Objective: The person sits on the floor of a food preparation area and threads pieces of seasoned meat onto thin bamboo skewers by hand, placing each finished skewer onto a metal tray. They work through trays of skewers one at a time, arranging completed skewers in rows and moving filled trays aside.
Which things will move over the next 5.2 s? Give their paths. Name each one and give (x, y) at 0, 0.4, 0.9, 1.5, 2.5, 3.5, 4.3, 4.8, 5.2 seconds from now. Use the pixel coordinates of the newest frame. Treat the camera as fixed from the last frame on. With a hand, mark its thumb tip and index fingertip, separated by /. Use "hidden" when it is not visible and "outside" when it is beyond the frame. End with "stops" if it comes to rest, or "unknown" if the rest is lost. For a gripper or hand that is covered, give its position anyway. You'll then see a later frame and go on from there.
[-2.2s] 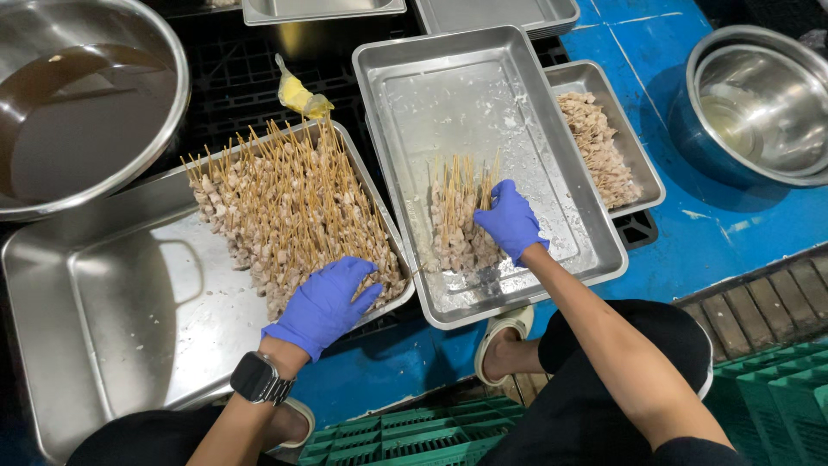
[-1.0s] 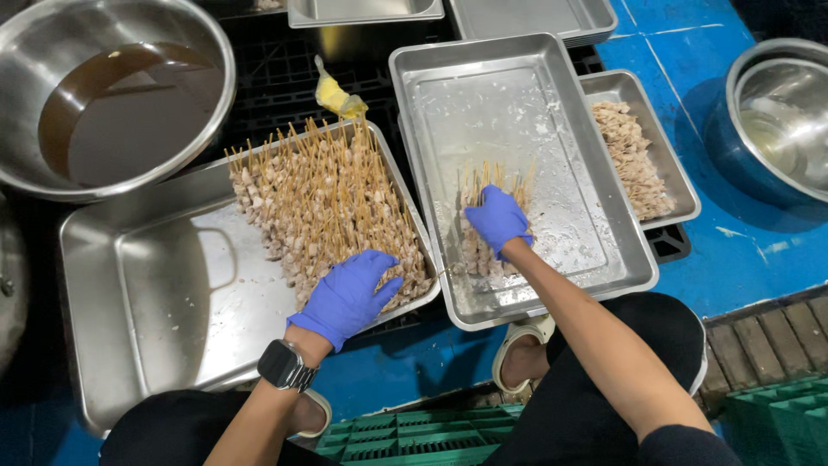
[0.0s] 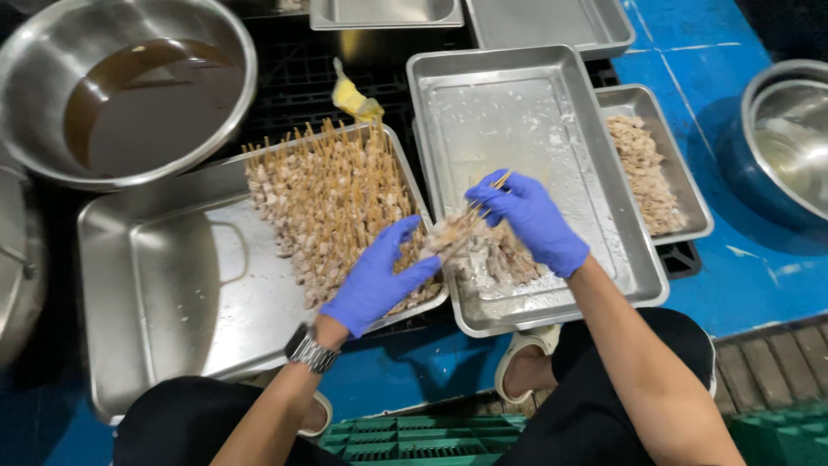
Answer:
first bunch of meat skewers: (458, 228) (392, 210) (390, 217) (393, 219) (396, 212) (390, 206) (393, 214) (398, 220) (398, 228)
left hand: (434, 264)/(417, 222) (398, 236)/(397, 220) (397, 246)/(387, 217) (398, 249)/(397, 224) (395, 246)/(388, 213) (397, 232)/(382, 214) (403, 236)/(402, 223) (390, 235)/(391, 221) (394, 236)/(396, 228)
right hand: (480, 194)/(472, 198) (414, 221)/(401, 204) (404, 243)/(403, 227) (416, 221)/(412, 221) (407, 231)/(407, 220) (425, 210)/(423, 209) (407, 211)/(403, 208) (418, 204)/(416, 208) (404, 216)/(396, 213)

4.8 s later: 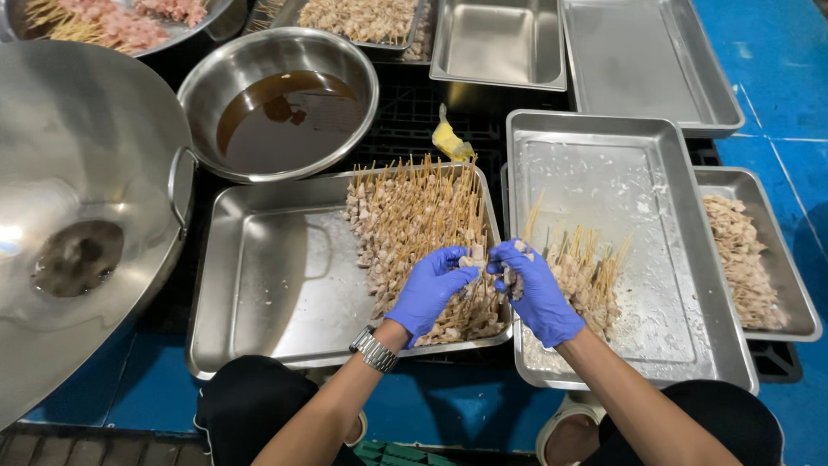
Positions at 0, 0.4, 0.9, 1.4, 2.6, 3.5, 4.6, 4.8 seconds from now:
first bunch of meat skewers: (481, 258) (480, 265) (469, 271) hidden (323, 260) (345, 273) (347, 273) (335, 268)
left hand: (471, 270)/(473, 257) (475, 271)/(477, 264) (448, 238)/(468, 246) (472, 256)/(484, 252) (348, 249)/(336, 254) (350, 259)/(341, 261) (349, 263)/(343, 260) (338, 255)/(334, 255)
right hand: (504, 247)/(500, 250) (488, 255)/(479, 251) (482, 257)/(477, 250) (475, 287)/(480, 250) (456, 292)/(448, 266) stops

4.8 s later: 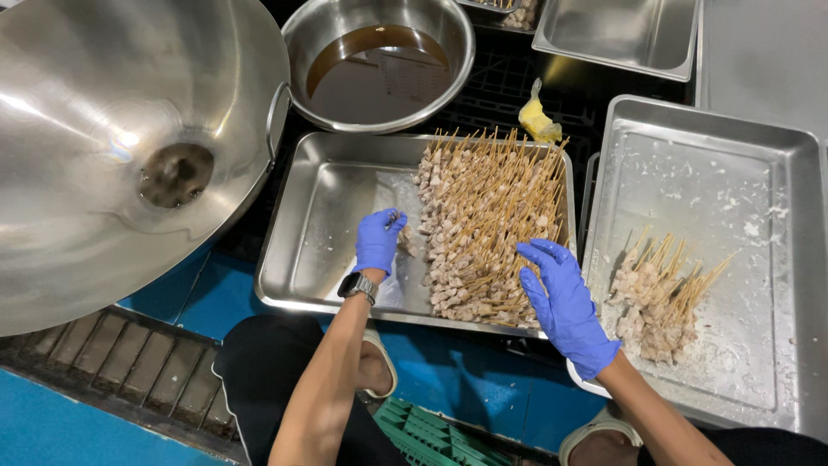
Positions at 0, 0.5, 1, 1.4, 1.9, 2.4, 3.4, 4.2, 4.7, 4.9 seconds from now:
first bunch of meat skewers: (400, 230) (413, 171) (418, 171) (412, 164) (417, 165) stops
left hand: (404, 218)/(400, 217) (414, 148)/(409, 148) (413, 168)/(403, 157) (407, 176)/(402, 154) (414, 180)/(398, 147) (413, 173)/(387, 154) (583, 291)/(589, 267) (650, 259)/(633, 214) (638, 258)/(628, 252) (635, 257)/(624, 247)
right hand: (522, 277)/(522, 248) (545, 280)/(544, 251) (547, 286)/(546, 257) (543, 287)/(542, 257) (543, 286)/(543, 256) (665, 247)/(655, 228) (659, 290)/(682, 304) (656, 298)/(668, 290) (669, 299)/(672, 293) (684, 304)/(689, 307)

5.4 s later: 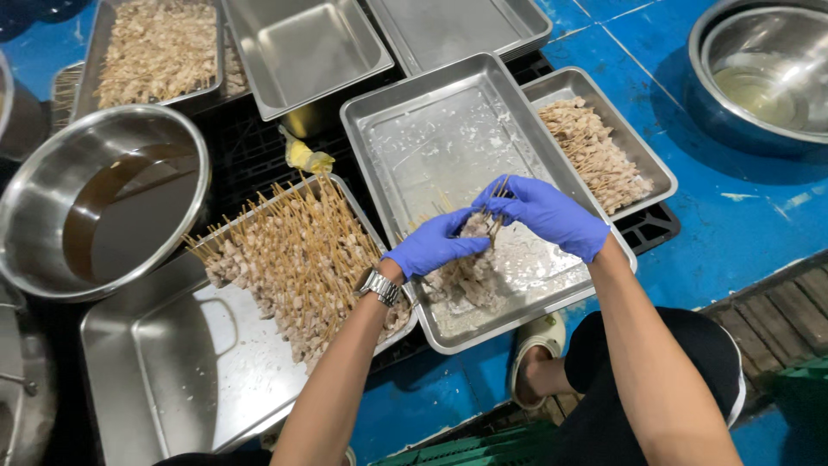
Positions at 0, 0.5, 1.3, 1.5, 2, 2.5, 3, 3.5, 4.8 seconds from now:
second bunch of meat skewers: (483, 227) (445, 211) (449, 203) (449, 200) (443, 204) (440, 203) (454, 199) stops
left hand: (483, 239)/(483, 214) (448, 209)/(453, 205) (451, 197)/(455, 189) (455, 197)/(460, 189) (438, 188)/(444, 181) (431, 192)/(436, 180) (445, 194)/(454, 177) (438, 191)/(443, 183) (433, 188)/(449, 180)
right hand: (490, 203)/(481, 206) (464, 228)/(457, 214) (466, 215)/(467, 199) (466, 211)/(470, 197) (462, 213)/(461, 201) (469, 196)/(462, 190) (461, 213)/(463, 200) (463, 205)/(464, 195) (464, 200)/(460, 193)

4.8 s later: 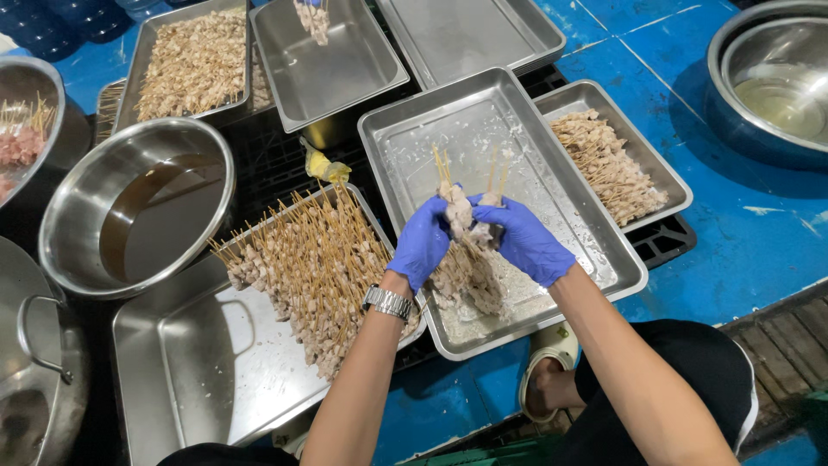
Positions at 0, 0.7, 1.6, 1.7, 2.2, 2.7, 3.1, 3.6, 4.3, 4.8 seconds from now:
second bunch of meat skewers: (468, 211) (480, 208) (501, 214) (501, 210) (488, 206) (505, 209) (508, 208) (475, 228) (456, 239) (458, 231)
left hand: (445, 198)/(462, 191) (464, 215)/(465, 198) (455, 203)/(450, 191) (456, 202)/(455, 187) (472, 216)/(466, 196) (447, 198)/(458, 188) (413, 187)/(450, 182) (428, 202)/(472, 201) (446, 212)/(459, 206) (482, 245)/(472, 220)
right hand: (476, 210)/(472, 204) (478, 209)/(472, 201) (494, 193)/(493, 195) (490, 198)/(490, 197) (480, 205)/(479, 193) (506, 188)/(494, 183) (510, 182)/(500, 181) (470, 207)/(492, 197) (456, 218)/(455, 206) (442, 218)/(445, 201)

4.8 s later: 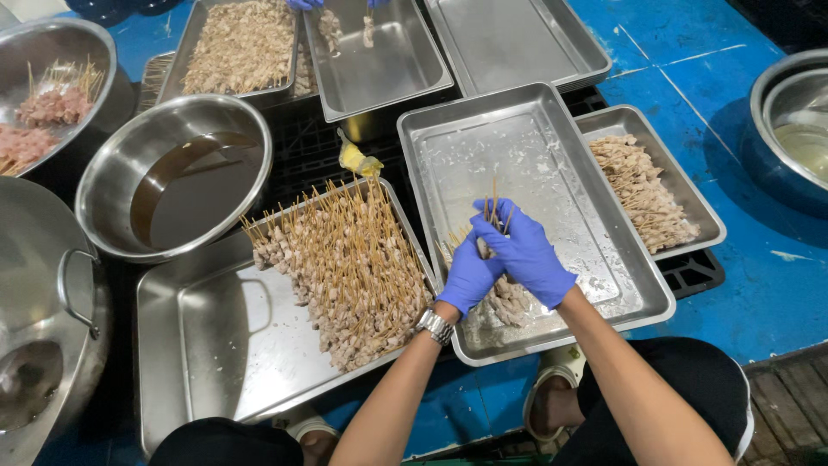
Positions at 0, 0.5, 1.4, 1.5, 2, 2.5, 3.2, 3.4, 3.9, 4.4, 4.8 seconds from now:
second bunch of meat skewers: (490, 238) (549, 258) (536, 239) (523, 232) (436, 244) (420, 251) (285, 244) (278, 255) (279, 261) stops
left hand: (511, 256)/(503, 229) (534, 253)/(528, 212) (535, 254)/(526, 223) (529, 255)/(518, 220) (449, 254)/(437, 235) (423, 256)/(423, 240) (269, 236)/(271, 234) (252, 247)/(243, 252) (264, 249)/(259, 249) (279, 289)/(262, 278) (283, 281)/(270, 277)
right hand: (479, 224)/(482, 207) (554, 228)/(548, 229) (536, 227)/(537, 226) (521, 217)/(524, 215) (429, 236)/(434, 230) (416, 250)/(420, 237) (408, 233)/(404, 216) (416, 236)/(411, 224) (414, 255)/(411, 240) (414, 260)/(411, 244) (413, 263)/(411, 249)

